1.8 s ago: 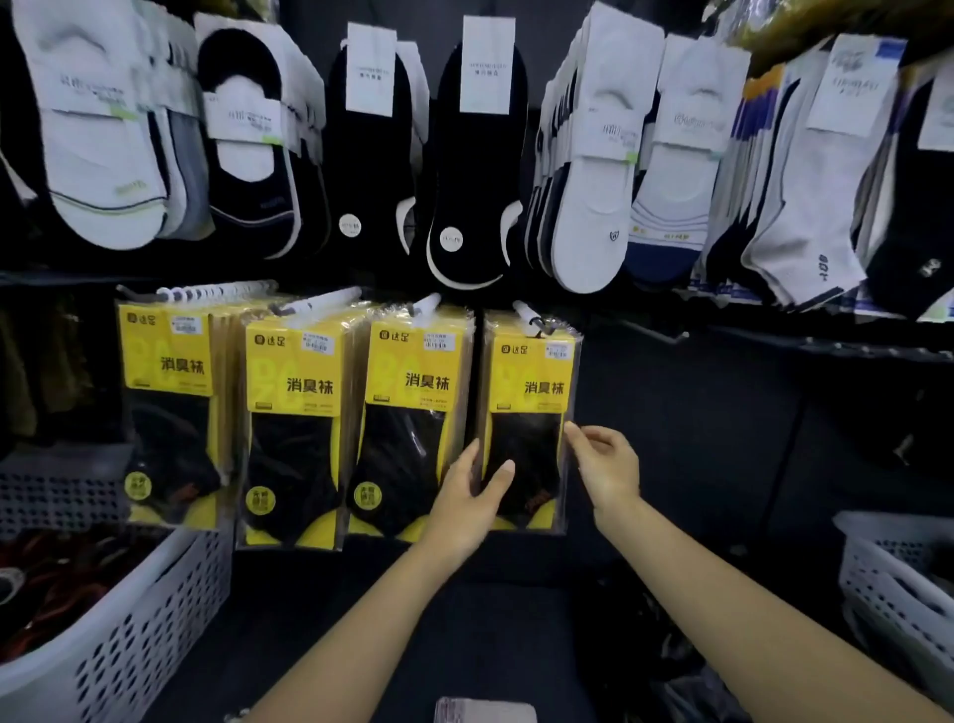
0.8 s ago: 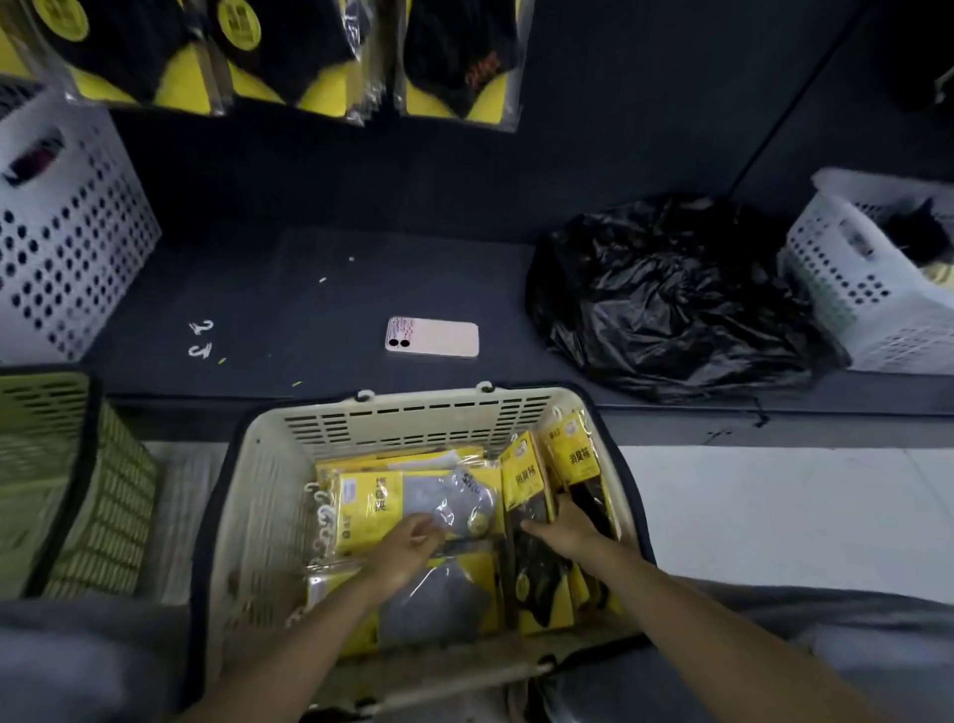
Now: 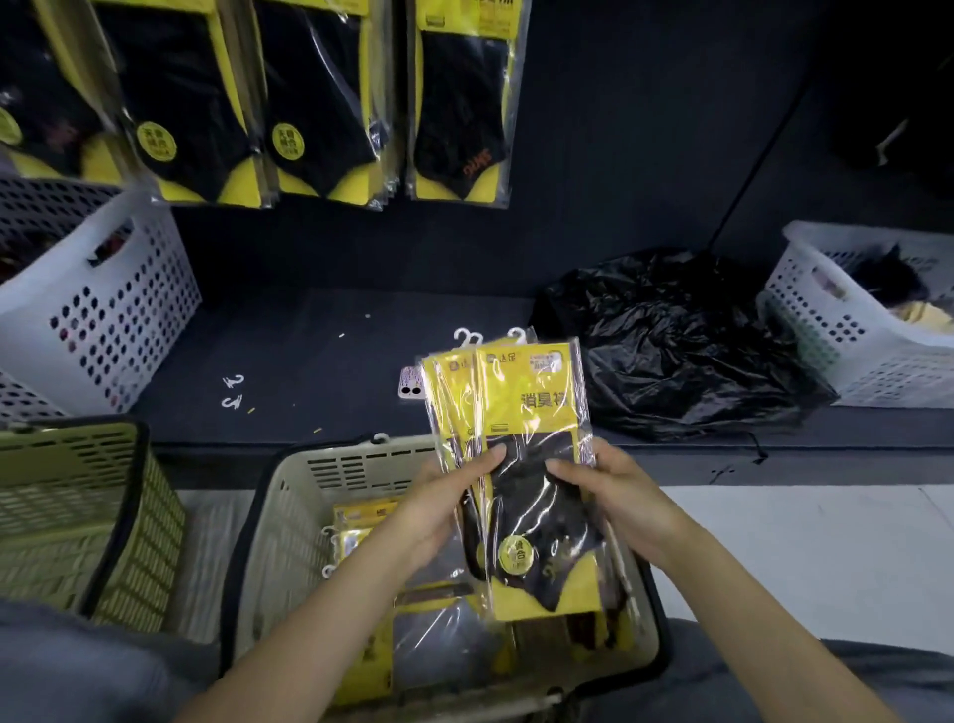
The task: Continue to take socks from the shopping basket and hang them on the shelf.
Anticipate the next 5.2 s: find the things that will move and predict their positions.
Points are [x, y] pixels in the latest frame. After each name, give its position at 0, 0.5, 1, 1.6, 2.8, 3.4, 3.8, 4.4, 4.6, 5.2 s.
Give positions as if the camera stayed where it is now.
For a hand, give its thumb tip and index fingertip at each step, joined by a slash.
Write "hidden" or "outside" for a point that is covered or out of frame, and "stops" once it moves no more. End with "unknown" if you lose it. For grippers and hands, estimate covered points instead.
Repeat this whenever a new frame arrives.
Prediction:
yellow pack of black socks: [540, 477] [531, 352] [509, 61] [465, 63] hidden hidden hidden hidden hidden hidden
yellow pack of black socks: [467, 432] [436, 321] [309, 178] [319, 195] [482, 92] [472, 80] [472, 80] hidden hidden hidden
yellow pack of black socks: [443, 425] [366, 304] [151, 86] [154, 83] [230, 94] [280, 117] [403, 138] [480, 54] [470, 62] outside
left hand: [511, 453]/[498, 454] [414, 246]/[431, 270] [196, 68]/[206, 109] [208, 69]/[208, 117] [208, 54]/[204, 142] [265, 69]/[277, 98] [377, 85]/[408, 105] [402, 116]/[424, 100] [403, 122]/[421, 104] [406, 433]/[403, 429]
right hand: [545, 462]/[540, 439] [567, 283]/[557, 281] outside [519, 79]/[529, 101] outside [518, 112]/[522, 136] [454, 113]/[441, 122] [520, 33]/[512, 20] [514, 47]/[504, 67] [522, 480]/[519, 475]

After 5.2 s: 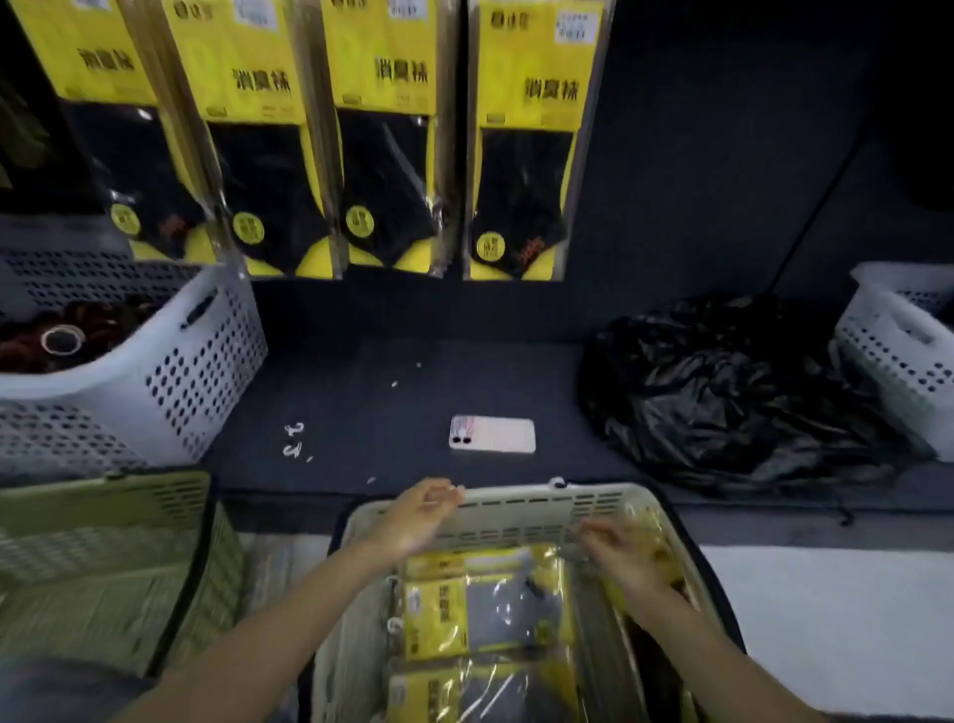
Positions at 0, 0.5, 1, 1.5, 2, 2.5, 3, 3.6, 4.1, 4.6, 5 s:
yellow pack of grey socks: [484, 611] [485, 604] [480, 589] [538, 431] [615, 332] [726, 158] [669, 159] outside hidden hidden hidden
yellow pack of white socks: hidden hidden hidden hidden [525, 233] [499, 222] [505, 223] [669, 220] [657, 189] [654, 143] [654, 143]
left hand: [461, 488]/[457, 482] [422, 617]/[416, 621] [422, 605]/[407, 607] [499, 435]/[502, 424] [601, 258]/[570, 239] [472, 94]/[487, 96] [488, 88]/[499, 90] [661, 112]/[649, 114] [625, 158]/[605, 161] [475, 512]/[477, 507] [422, 641]/[415, 634]
right hand: [579, 539]/[576, 533] [538, 599]/[554, 583] [521, 567]/[533, 572] [604, 455]/[598, 440] [659, 240]/[655, 238] [771, 50]/[764, 61] [727, 123]/[728, 145] [752, 91]/[734, 96] [709, 93]/[701, 127] [583, 506]/[580, 512] [543, 677]/[554, 678]

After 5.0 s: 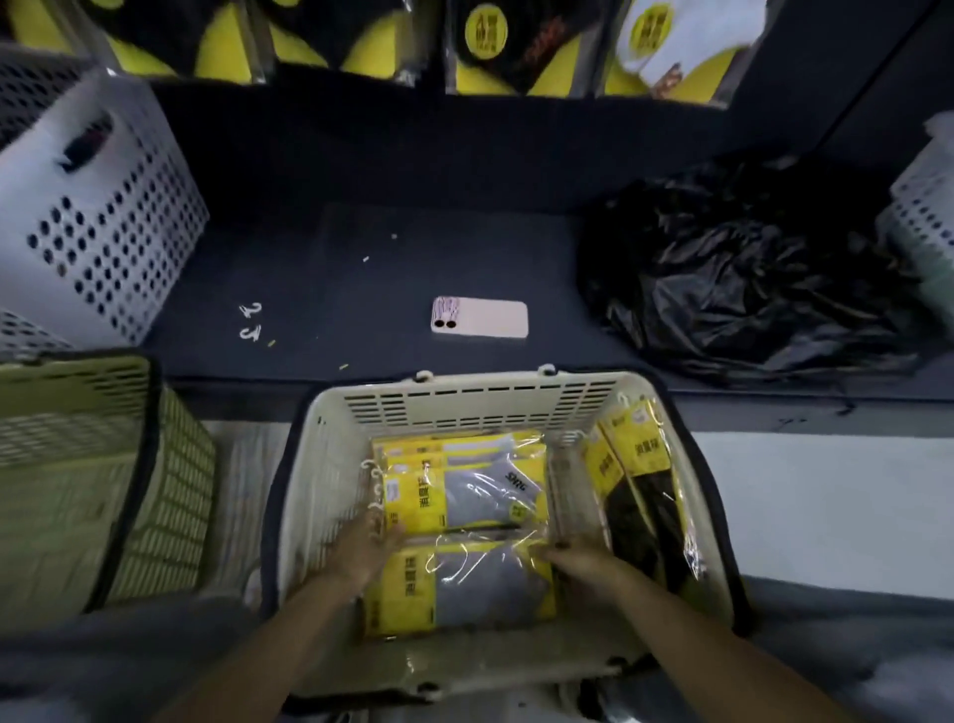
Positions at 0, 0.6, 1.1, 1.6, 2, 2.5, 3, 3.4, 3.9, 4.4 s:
yellow pack of grey socks: [459, 586] [456, 589] [535, 446] [594, 278] [773, 126] outside outside outside stops
yellow pack of black socks: hidden hidden hidden hidden [543, 116] outside outside outside outside outside
left hand: [406, 525]/[399, 518] [409, 561]/[403, 534] [442, 413]/[364, 388] [546, 285]/[546, 276] [673, 154]/[608, 142] outside outside outside outside outside
right hand: [527, 555]/[537, 553] [504, 564]/[515, 556] [611, 390]/[595, 393] [683, 317]/[650, 304] [762, 34]/[736, 59] outside outside outside outside outside

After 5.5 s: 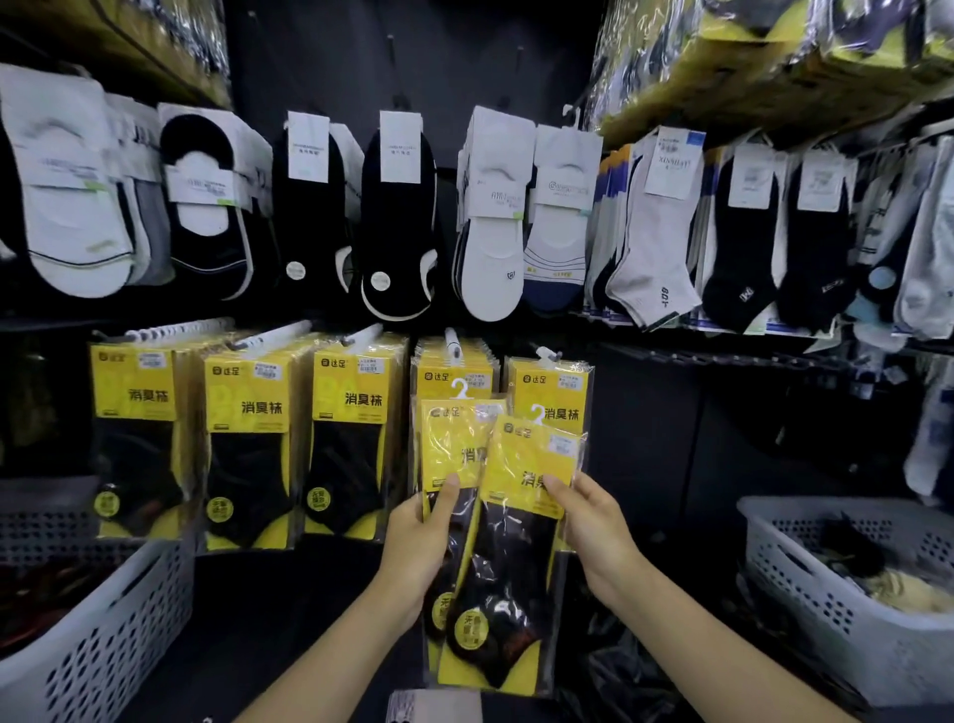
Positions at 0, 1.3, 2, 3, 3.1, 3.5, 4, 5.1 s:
yellow pack of black socks: [510, 555] [534, 426] [534, 426] hidden hidden hidden hidden hidden
yellow pack of black socks: [450, 499] [462, 512] [568, 476] [541, 460] stops
left hand: [453, 468]/[448, 489] [442, 455]/[449, 479] [520, 455]/[522, 442] outside outside outside outside [469, 681]/[470, 681]
right hand: [543, 476]/[532, 473] [547, 449]/[545, 454] [593, 430]/[592, 440] outside outside outside outside [537, 668]/[534, 626]

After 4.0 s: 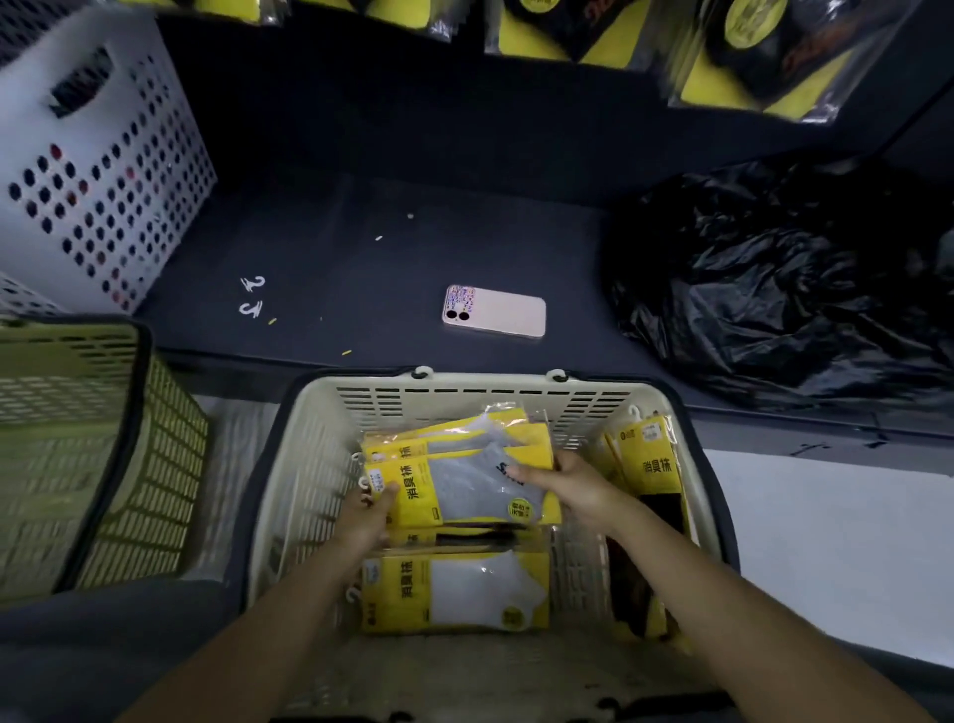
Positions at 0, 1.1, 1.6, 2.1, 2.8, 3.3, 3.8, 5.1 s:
yellow pack of grey socks: [462, 486] [616, 348] [741, 326] outside outside outside outside hidden
yellow pack of grey socks: hidden hidden [626, 308] outside outside hidden outside hidden
left hand: [395, 479]/[383, 483] [605, 272]/[597, 276] [665, 169]/[646, 219] unknown
right hand: [506, 473]/[506, 459] [739, 273]/[731, 214] [825, 229]/[768, 226] outside outside outside outside outside

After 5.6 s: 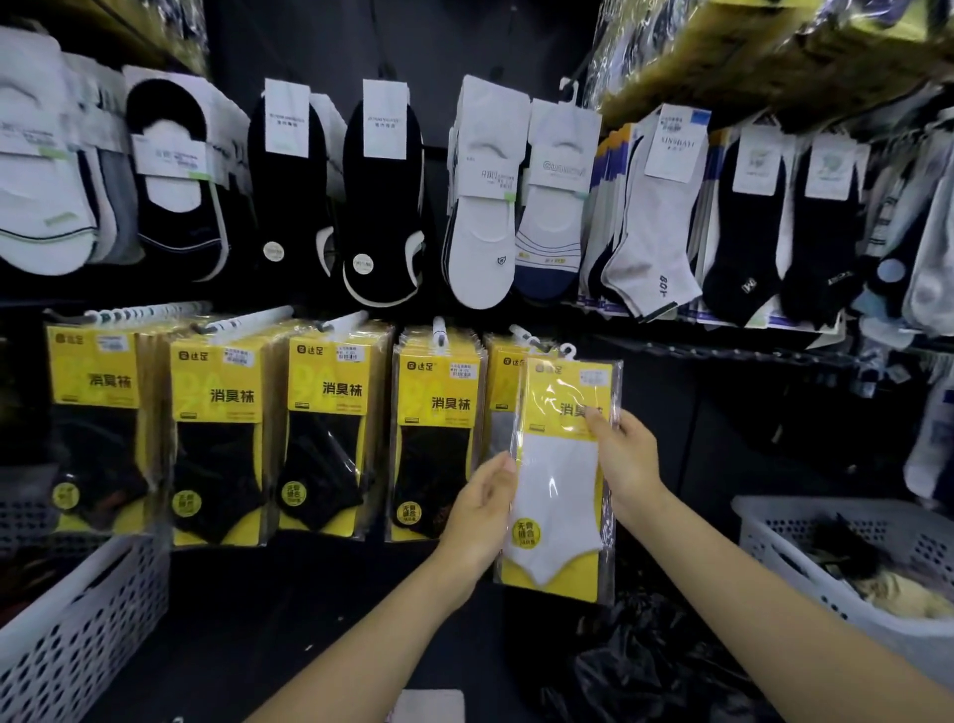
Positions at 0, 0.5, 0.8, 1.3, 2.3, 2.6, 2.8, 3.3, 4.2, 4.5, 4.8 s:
yellow pack of white socks: [562, 477] [532, 449] [524, 452] [524, 452] [524, 452] [524, 452] [524, 452] [524, 452] [524, 452] hidden hidden
yellow pack of white socks: hidden hidden outside outside outside [462, 713] [448, 684] outside [557, 465] [530, 454] [523, 428]
bunch of yellow packs of black socks: hidden hidden hidden outside outside outside outside [442, 685] [405, 512] [406, 491] [404, 498]
left hand: [514, 464]/[519, 449] [489, 505]/[483, 496] outside outside outside [429, 718]/[444, 712] [423, 682]/[415, 663] [501, 698]/[475, 671] [375, 425]/[379, 443] [375, 418]/[380, 421] [369, 428]/[379, 426]
right hand: [584, 408]/[579, 411] [570, 446]/[583, 447] [544, 681]/[553, 669] outside outside [569, 698]/[532, 698] [549, 692]/[540, 677] [531, 671]/[528, 648] [575, 413]/[567, 408] [545, 409]/[542, 412] [561, 435]/[566, 448]

